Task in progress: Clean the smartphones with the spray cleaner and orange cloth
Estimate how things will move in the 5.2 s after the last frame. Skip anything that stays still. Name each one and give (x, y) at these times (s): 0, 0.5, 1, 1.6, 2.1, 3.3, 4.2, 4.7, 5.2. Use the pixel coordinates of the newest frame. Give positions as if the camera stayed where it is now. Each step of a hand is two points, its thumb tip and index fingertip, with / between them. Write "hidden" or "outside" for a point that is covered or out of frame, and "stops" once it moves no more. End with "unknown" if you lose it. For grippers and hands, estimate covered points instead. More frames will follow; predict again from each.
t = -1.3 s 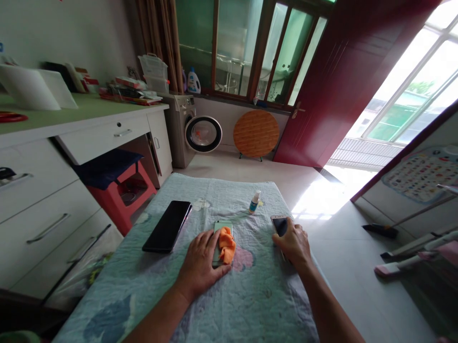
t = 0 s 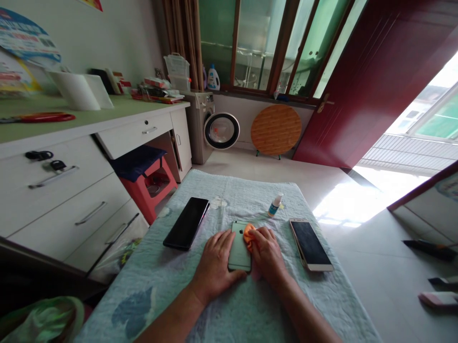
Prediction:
orange cloth: (249, 235) (238, 251) (258, 232) (252, 235) (254, 230) (256, 233) (250, 231) stops
pale green iPhone: (240, 246) (242, 246) (246, 247) (246, 249) (246, 249) (244, 255) stops
left hand: (245, 274)/(237, 234) (246, 270)/(239, 230) (247, 275)/(244, 246) (245, 279)/(244, 253) (244, 278)/(244, 254) (247, 289)/(242, 245) (245, 274)/(239, 248) (197, 231)/(181, 213) (193, 234)/(178, 212)
right hand: (253, 242)/(246, 239) (246, 260)/(238, 256) (261, 237)/(256, 229) (257, 242)/(250, 234) (259, 236)/(252, 227) (260, 240)/(255, 233) (253, 241)/(248, 233) stops

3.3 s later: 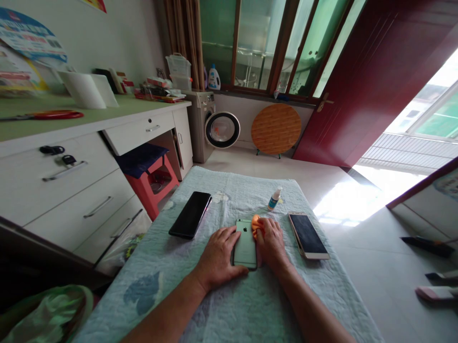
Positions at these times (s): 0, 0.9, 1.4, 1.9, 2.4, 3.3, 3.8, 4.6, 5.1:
orange cloth: (256, 225) (250, 223) (249, 223) (250, 223) (250, 222) (248, 222) (249, 223) (236, 220) (249, 221)
left hand: (247, 273)/(243, 235) (246, 260)/(240, 237) (200, 222)/(185, 204) (197, 224)/(182, 203) (195, 227)/(182, 205) (251, 268)/(249, 241) (248, 267)/(249, 245) stops
right hand: (260, 231)/(255, 224) (253, 231)/(248, 224) (252, 231)/(248, 225) (253, 231)/(248, 225) (252, 231)/(248, 224) (252, 230)/(247, 219) (250, 230)/(246, 219) (239, 225)/(232, 219) (251, 225)/(246, 221)

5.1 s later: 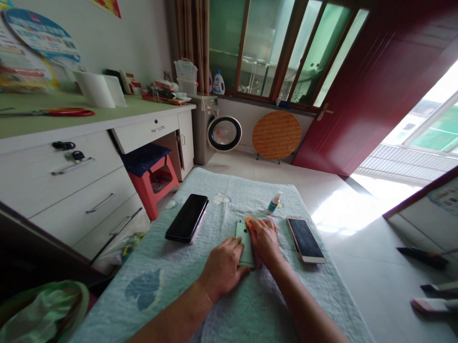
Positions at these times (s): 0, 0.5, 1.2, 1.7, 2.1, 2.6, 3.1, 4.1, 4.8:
orange cloth: (250, 223) (254, 244) (256, 228) (245, 228) (249, 222) (240, 222) (240, 221) (236, 227) (234, 235)
pale green iPhone: (245, 244) (245, 242) (245, 242) (244, 244) (244, 242) (241, 243) (240, 242) (236, 243) (235, 246)
left hand: (248, 268)/(247, 249) (248, 267)/(246, 248) (249, 266)/(245, 249) (245, 261)/(246, 267) (244, 262)/(246, 269) (244, 261)/(246, 268) (242, 262)/(245, 268) (239, 260)/(228, 223) (240, 259)/(229, 226)
right hand: (252, 227)/(246, 223) (257, 244)/(255, 250) (259, 237)/(252, 234) (246, 237)/(237, 229) (251, 229)/(244, 225) (241, 235)/(233, 227) (242, 234)/(235, 224) (235, 241)/(232, 229) (233, 243)/(232, 242)

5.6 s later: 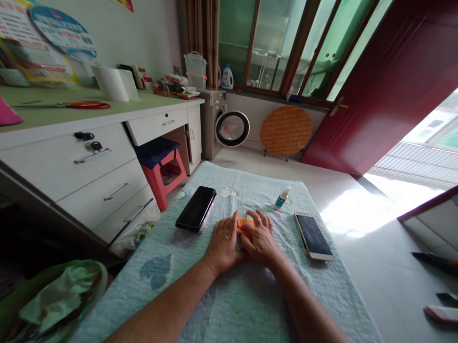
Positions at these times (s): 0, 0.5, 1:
orange cloth: (244, 226) (247, 220) (258, 218)
pale green iPhone: (243, 238) (246, 238) (251, 234)
left hand: (248, 250)/(240, 212) (251, 254)/(244, 219) (257, 259)/(247, 235)
right hand: (243, 237)/(239, 233) (250, 233)/(247, 225) (257, 225)/(254, 223)

